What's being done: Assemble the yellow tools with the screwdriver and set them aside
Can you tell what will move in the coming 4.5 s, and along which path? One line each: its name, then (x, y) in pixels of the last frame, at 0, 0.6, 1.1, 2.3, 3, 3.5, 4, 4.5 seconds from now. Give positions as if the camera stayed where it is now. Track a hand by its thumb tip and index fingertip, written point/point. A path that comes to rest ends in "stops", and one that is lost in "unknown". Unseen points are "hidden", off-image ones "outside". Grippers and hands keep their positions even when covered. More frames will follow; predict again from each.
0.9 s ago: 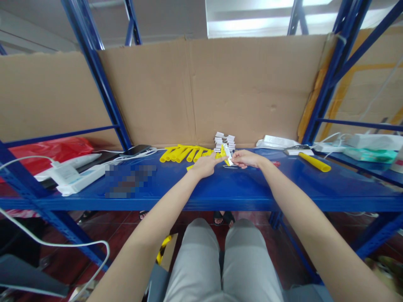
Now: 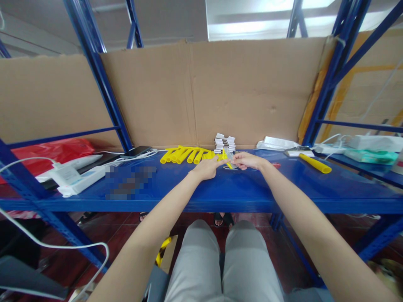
yellow T-shaped scraper handle: (210, 166) (208, 166) (201, 164) (195, 157) (196, 155) (197, 156) (205, 165) (207, 164)
silver metal blade: (229, 159) (227, 159) (214, 156) (202, 149) (203, 148) (204, 148) (216, 157) hidden
small yellow clamp plate: hidden hidden hidden (208, 157) (208, 156) (220, 158) stops
left hand: (214, 166)/(229, 160) (213, 165)/(226, 159) (203, 165)/(215, 155) (198, 161)/(203, 148) (198, 160)/(203, 147) (197, 159)/(200, 146) (207, 165)/(218, 158) (209, 164)/(218, 159)
right hand: (227, 163)/(235, 163) (227, 165)/(234, 165) (237, 158)/(234, 159) (214, 161)/(212, 161) (212, 159)/(210, 162) (222, 151)/(220, 153) (220, 152)/(223, 153) (219, 154)/(220, 154)

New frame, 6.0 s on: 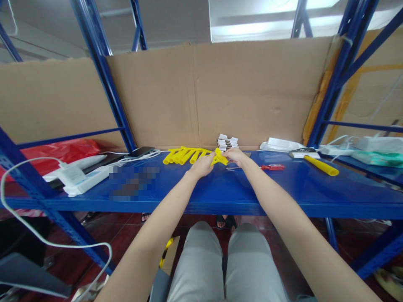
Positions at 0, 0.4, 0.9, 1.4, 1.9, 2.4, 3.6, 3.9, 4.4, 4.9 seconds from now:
small yellow clamp plate: (221, 156) (221, 156) (222, 159) (222, 159) (223, 158) (220, 158) (224, 164) stops
left hand: (211, 164)/(214, 154) (212, 164)/(218, 157) (212, 165)/(219, 161) (212, 165)/(221, 159) (215, 164)/(223, 156) (211, 164)/(220, 157) (214, 170)/(224, 163) stops

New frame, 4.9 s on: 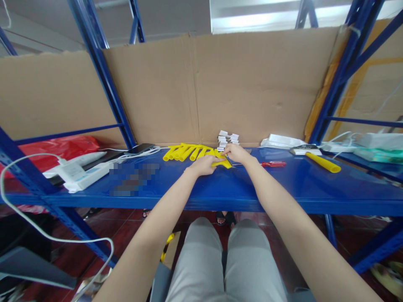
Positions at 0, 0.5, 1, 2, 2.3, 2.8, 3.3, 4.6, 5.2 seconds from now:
yellow T-shaped scraper handle: (213, 164) (213, 165) (214, 165) (215, 164) (215, 164) (216, 164) (214, 162) (219, 148) (211, 164)
small yellow clamp plate: (225, 162) (225, 161) (226, 162) (228, 161) (228, 161) (225, 163) (223, 160) (227, 144) (211, 144)
left hand: (214, 167)/(225, 160) (215, 167)/(225, 159) (217, 168)/(226, 159) (217, 166)/(228, 159) (217, 166)/(228, 158) (221, 168)/(226, 159) (217, 164)/(222, 156) (223, 151)/(225, 144) (216, 150)/(216, 147)
right hand: (229, 153)/(219, 155) (228, 153)/(219, 157) (231, 154)/(220, 156) (220, 153)/(219, 149) (221, 153)/(219, 147) (219, 155)/(217, 149) (218, 156)/(214, 151) (227, 141)/(227, 141) (241, 157)/(235, 154)

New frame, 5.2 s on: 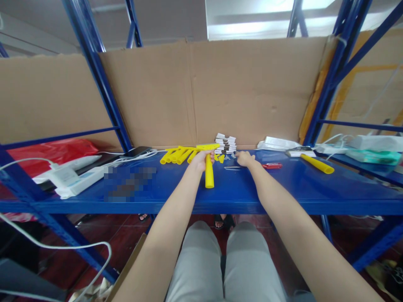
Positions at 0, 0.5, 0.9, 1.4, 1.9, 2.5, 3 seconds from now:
yellow T-shaped scraper handle: (209, 167) (209, 172) stops
small yellow clamp plate: (208, 147) (213, 154) (216, 159) stops
right hand: (239, 159)/(233, 157) (236, 159)/(233, 160) (235, 160)/(233, 160) (228, 156)/(226, 157) (221, 157)/(223, 157) stops

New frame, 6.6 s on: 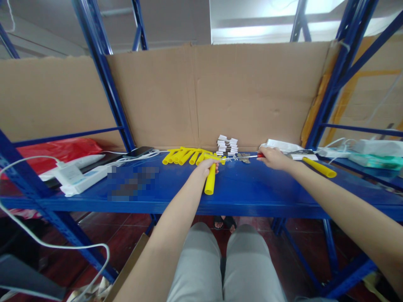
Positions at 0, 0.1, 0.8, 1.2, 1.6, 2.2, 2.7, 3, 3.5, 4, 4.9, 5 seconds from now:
yellow T-shaped scraper handle: (211, 176) (211, 176) (204, 165) (197, 160) (194, 161) stops
small yellow clamp plate: (213, 158) (213, 158) (208, 143) stops
red-handled screwdriver: (253, 156) (253, 156) (246, 147) (243, 152) (240, 155) stops
left hand: (220, 162)/(220, 160) (220, 162)/(220, 159) (212, 149)/(212, 150) (208, 144)/(207, 142) (206, 145)/(206, 139) (205, 145)/(204, 139) stops
right hand: (258, 156)/(258, 156) (258, 156)/(258, 156) (252, 147)/(252, 148) (247, 155)/(246, 153) (243, 160)/(245, 159) stops

